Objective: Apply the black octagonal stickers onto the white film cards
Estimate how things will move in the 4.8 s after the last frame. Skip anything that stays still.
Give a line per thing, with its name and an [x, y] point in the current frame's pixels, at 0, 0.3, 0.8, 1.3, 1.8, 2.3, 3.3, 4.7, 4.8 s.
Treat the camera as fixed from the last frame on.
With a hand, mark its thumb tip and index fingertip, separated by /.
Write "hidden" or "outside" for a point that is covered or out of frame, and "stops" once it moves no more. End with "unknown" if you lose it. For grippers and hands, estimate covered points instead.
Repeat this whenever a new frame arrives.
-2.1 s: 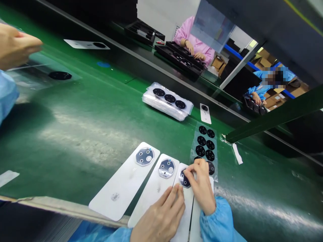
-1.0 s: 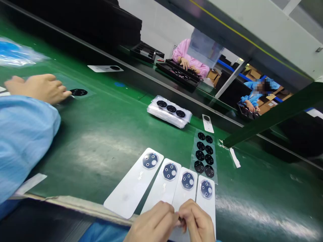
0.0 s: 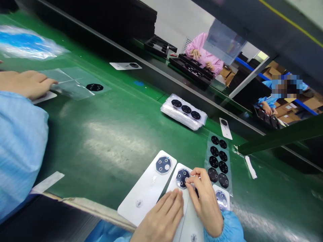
left hand: [178, 214]/[185, 202] [177, 217]/[184, 203] [178, 215]/[185, 202] [177, 215]/[184, 202] [178, 216]/[185, 201] [176, 215]/[183, 201] [186, 218]/[184, 199] [182, 217]/[184, 199] [183, 216]/[184, 198]
right hand: [192, 183]/[186, 186] [187, 180]/[183, 186] [188, 182]/[183, 187] [189, 181]/[185, 184] [184, 179]/[183, 186] [205, 177]/[202, 189] [194, 182]/[194, 182] [188, 177]/[187, 180] [187, 181]/[183, 182]

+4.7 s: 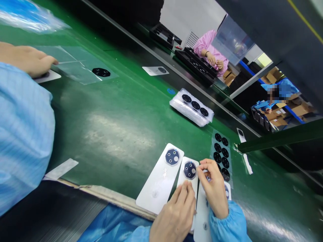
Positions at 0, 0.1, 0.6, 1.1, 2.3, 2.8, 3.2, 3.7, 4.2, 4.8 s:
white phone back panel with dark octagonal camera patch: [186, 187] [186, 187] [186, 185] [185, 184] [195, 193] [190, 191] [191, 195] [192, 195] [191, 194] [190, 193]
left hand: [195, 204]/[194, 189] [195, 204]/[194, 189] [195, 204]/[194, 190] [195, 204]/[194, 189] outside/[213, 207] [197, 183]/[193, 160] [200, 183]/[195, 162] [206, 185]/[197, 161] [201, 184]/[197, 161] [199, 181]/[197, 161]
right hand: [199, 169]/[197, 172] [197, 173]/[194, 174] [199, 172]/[195, 175] [195, 171]/[193, 175] [209, 162]/[206, 171] [213, 165]/[207, 174] [211, 162]/[202, 171] [211, 163]/[203, 172] [213, 165]/[207, 175] [212, 163]/[205, 172]

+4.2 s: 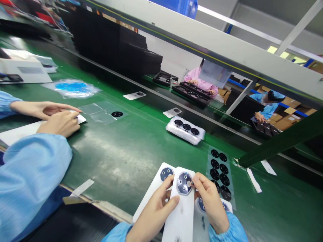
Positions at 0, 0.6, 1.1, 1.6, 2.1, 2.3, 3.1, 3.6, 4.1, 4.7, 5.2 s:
left hand: [182, 194]/[184, 175] [183, 193]/[186, 176] [183, 192]/[186, 175] [185, 191]/[186, 173] [187, 192]/[187, 176] [188, 192]/[188, 177] [188, 189]/[190, 178] [188, 187]/[189, 177] [189, 187]/[190, 177] [188, 185]/[188, 176] [188, 187]/[187, 178]

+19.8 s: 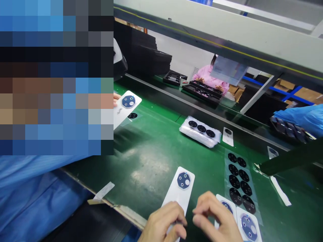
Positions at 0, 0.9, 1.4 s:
right hand: [194, 214]/[192, 220] [187, 182]/[183, 185] [188, 182]/[184, 185]

